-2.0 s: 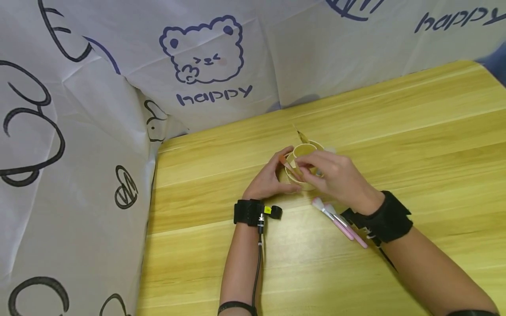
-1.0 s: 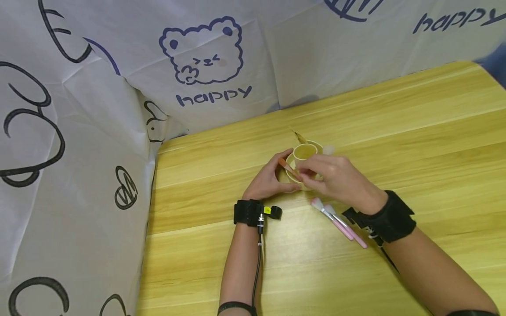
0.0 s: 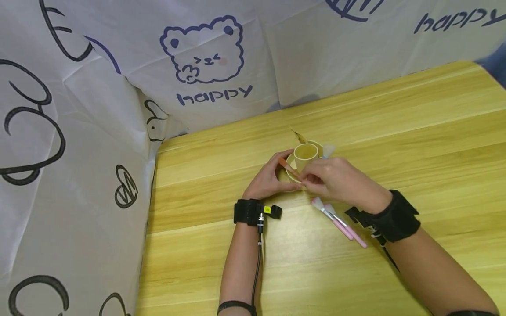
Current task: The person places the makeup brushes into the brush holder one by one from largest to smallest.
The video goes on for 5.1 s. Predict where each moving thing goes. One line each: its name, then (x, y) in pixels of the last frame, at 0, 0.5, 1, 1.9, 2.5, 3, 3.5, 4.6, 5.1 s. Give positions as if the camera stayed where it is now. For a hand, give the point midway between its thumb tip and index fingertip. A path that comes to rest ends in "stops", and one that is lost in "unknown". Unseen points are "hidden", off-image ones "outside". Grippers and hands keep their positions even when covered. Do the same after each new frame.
larger pink makeup brush: (334, 219) (334, 219) (334, 219) (334, 219) (334, 220) (333, 219) (329, 216) (310, 196) (307, 186)
right hand: (298, 181) (305, 189) (309, 201) (317, 206) (318, 207) (318, 206) (314, 207) (298, 194) (295, 186)

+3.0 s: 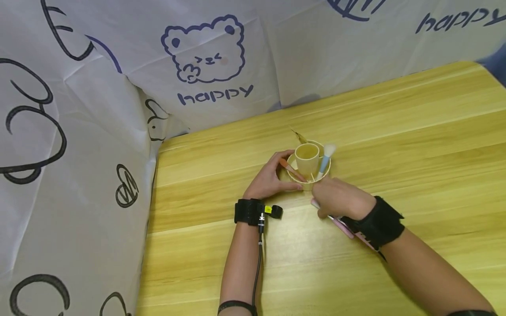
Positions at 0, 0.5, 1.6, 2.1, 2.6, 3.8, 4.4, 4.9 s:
larger pink makeup brush: (334, 219) (330, 216) (311, 196) (308, 186) (306, 178) (307, 171) (306, 172) (305, 176)
right hand: (319, 206) (315, 207) (299, 194) (296, 186) (296, 178) (297, 171) (298, 173) (299, 175)

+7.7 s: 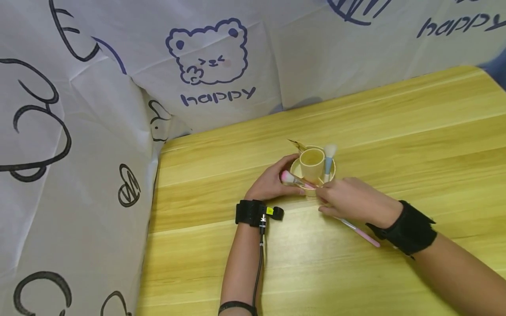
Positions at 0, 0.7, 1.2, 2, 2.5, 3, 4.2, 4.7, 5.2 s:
slimmer pink makeup brush: (356, 229) (355, 228) (354, 229) (342, 216) (332, 208) (317, 197) (314, 182) stops
right hand: (319, 205) (339, 224) (344, 231) (336, 215) (324, 206) (309, 195) (308, 186) stops

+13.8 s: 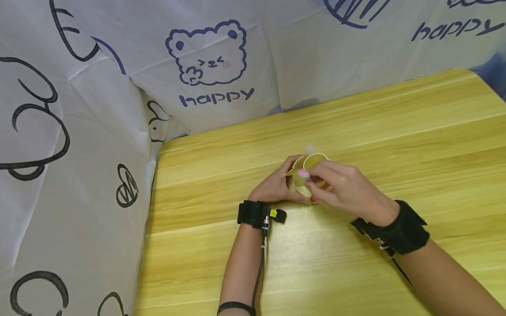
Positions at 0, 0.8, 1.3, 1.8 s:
slimmer pink makeup brush: (314, 181) (312, 182) (312, 182) (306, 195)

